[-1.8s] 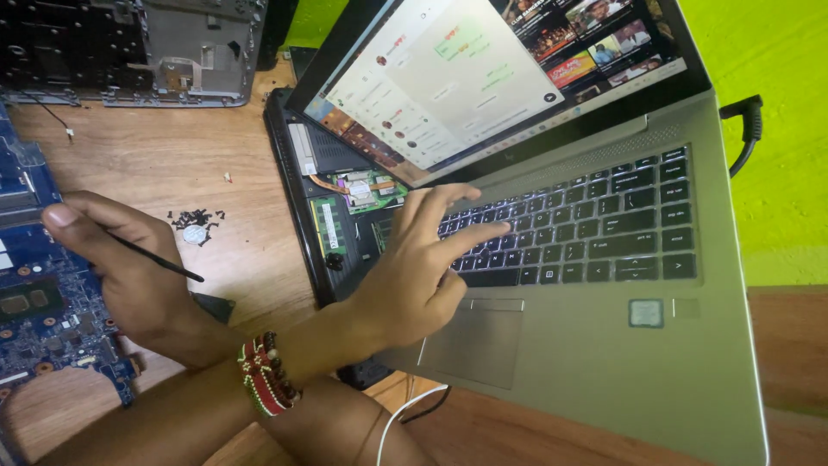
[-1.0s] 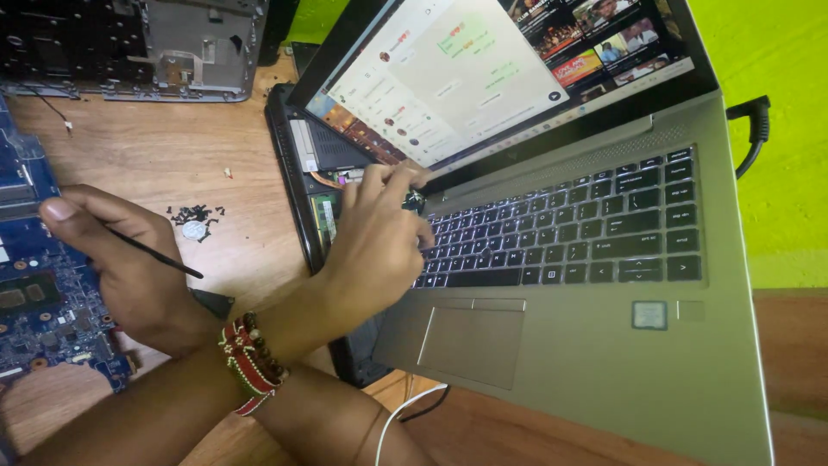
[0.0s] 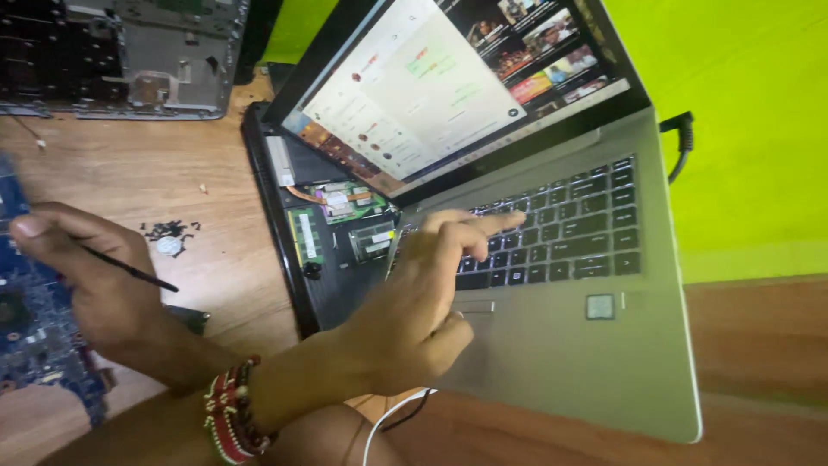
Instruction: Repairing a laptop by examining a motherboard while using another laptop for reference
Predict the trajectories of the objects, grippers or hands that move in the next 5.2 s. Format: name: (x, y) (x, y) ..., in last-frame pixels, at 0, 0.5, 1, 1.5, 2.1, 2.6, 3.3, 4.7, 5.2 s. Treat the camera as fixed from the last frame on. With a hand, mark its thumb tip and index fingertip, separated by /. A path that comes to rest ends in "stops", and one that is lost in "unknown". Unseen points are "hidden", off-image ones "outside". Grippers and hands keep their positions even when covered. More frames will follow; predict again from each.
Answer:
blue laptop motherboard: (23, 291) outside outside outside outside outside outside outside outside
thin black brush: (129, 269) (127, 274) (110, 278) (135, 279) (139, 278) (139, 277) (137, 274) stops
left hand: (444, 325)/(485, 272) (471, 333)/(522, 283) (433, 340)/(436, 262) (421, 399)/(401, 322) (421, 393)/(412, 339) (420, 393)/(408, 343) (415, 393)/(407, 331) (412, 391)/(403, 337) (410, 392)/(400, 338)
right hand: (26, 232)/(13, 232) (31, 234)/(20, 230) (29, 223)/(10, 238) (33, 227)/(19, 250) (39, 226)/(16, 241) (35, 224)/(8, 239) (34, 225)/(7, 237) (32, 228)/(19, 243) (28, 226)/(14, 247)

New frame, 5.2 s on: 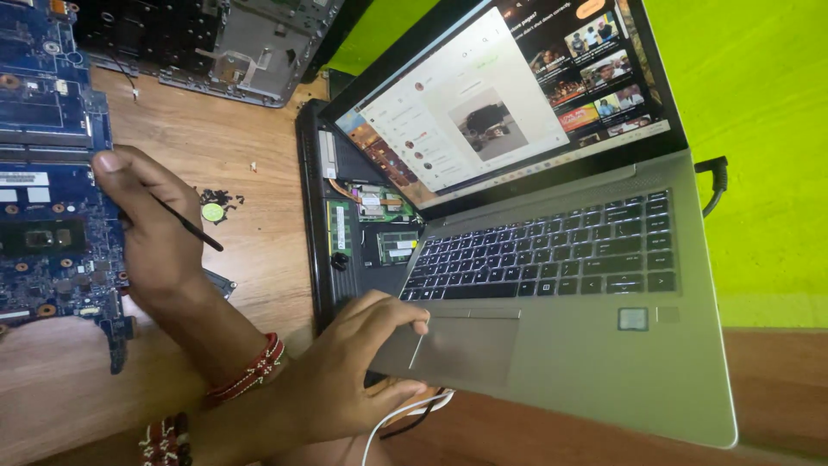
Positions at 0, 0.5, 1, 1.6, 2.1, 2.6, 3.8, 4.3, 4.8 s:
blue laptop motherboard: (41, 189) (43, 188) (50, 187) (53, 187) (55, 184) (52, 185) (61, 186) stops
left hand: (425, 387)/(424, 329) (422, 387)/(442, 342) (423, 388)/(444, 329) (424, 390)/(447, 347) (429, 394)/(445, 360) (423, 386)/(447, 353) (421, 384)/(453, 329) (422, 385)/(453, 326) (422, 381)/(449, 347)

